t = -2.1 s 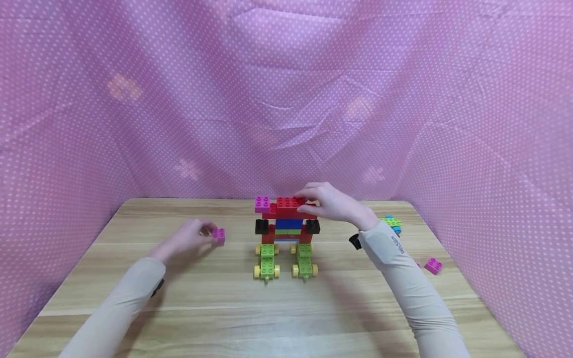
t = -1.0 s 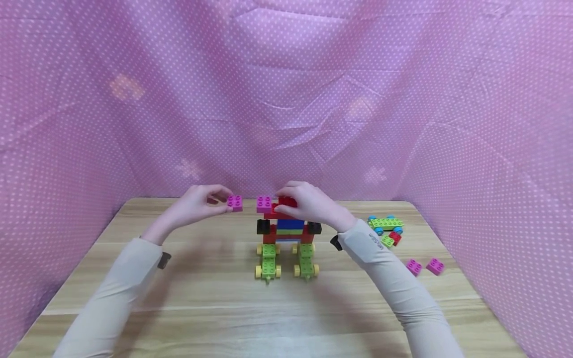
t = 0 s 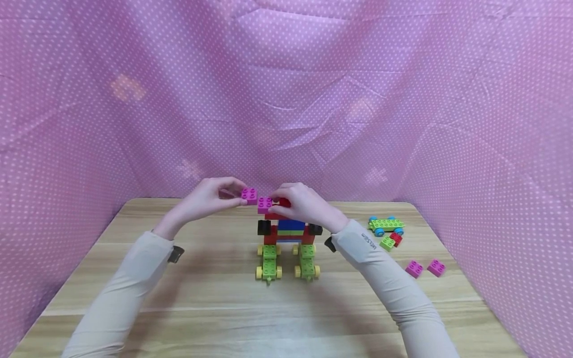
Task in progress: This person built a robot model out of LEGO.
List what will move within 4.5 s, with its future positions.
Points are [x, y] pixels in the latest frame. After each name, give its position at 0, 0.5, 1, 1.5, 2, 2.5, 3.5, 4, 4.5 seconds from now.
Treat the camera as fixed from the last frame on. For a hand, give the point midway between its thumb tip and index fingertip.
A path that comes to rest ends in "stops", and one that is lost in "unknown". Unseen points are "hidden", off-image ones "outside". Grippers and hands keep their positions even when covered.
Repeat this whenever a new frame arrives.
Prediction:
left hand: [243, 197] [249, 199] [252, 200] stops

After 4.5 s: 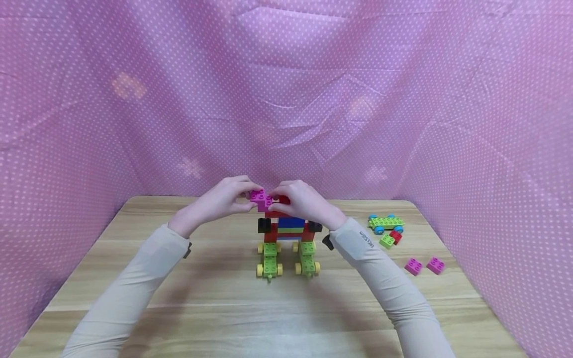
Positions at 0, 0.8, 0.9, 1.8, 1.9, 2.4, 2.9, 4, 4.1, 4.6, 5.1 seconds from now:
magenta square brick: [435, 266] [435, 266] [435, 266] [435, 266] [435, 266] [435, 266] [435, 266] [429, 255] [424, 247] [398, 224] [371, 211]
right hand: [264, 204] [266, 202] [268, 200] [321, 199] [329, 201] [383, 216] [422, 243] [423, 256] [419, 251] [394, 226] [366, 213]

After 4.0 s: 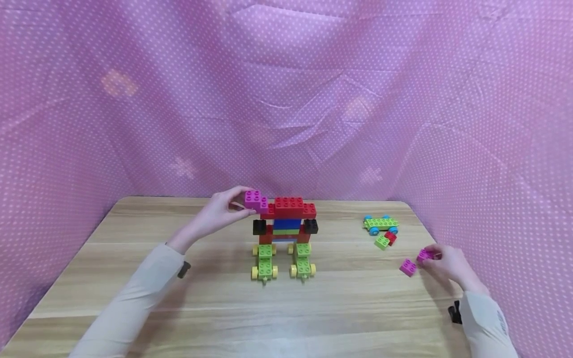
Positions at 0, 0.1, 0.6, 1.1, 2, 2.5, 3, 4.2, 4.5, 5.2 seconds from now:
magenta square brick: [424, 257] [420, 250] [394, 227] [368, 214] [328, 202] [319, 203] stops
right hand: [418, 257] [414, 252] [389, 227] [362, 214] [321, 202] [313, 204] stops

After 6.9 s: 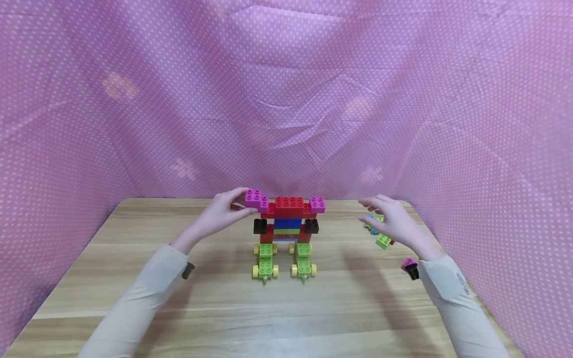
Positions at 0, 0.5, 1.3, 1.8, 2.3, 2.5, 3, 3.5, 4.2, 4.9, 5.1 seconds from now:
magenta square brick: [408, 264] [408, 264] [410, 265] [396, 246] [378, 231] [373, 224] [359, 210] [344, 200] [331, 198] [327, 197] [326, 198]
left hand: [252, 204] [252, 204] [252, 204] [251, 203] [251, 204] [251, 203] [252, 204] [251, 203] [275, 190] [306, 200] [308, 201]
right hand: [356, 211] [391, 239] [401, 267] [387, 249] [371, 234] [366, 228] [351, 214] [336, 205] [324, 200] stops

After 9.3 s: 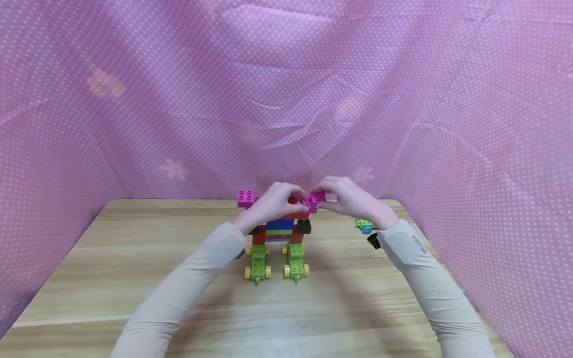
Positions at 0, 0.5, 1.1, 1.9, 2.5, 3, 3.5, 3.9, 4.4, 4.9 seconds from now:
small red brick: [382, 234] [382, 234] [382, 234] [382, 234] [382, 234] [382, 234] [383, 235] [385, 236] [389, 238] [392, 244]
left hand: [304, 204] [304, 204] [289, 195] [258, 196] [248, 198] [245, 200] [244, 201] unknown
right hand: [310, 201] [310, 200] [318, 197] [342, 204] [362, 213] [378, 225] [381, 236] [383, 238] [389, 240] [390, 247]

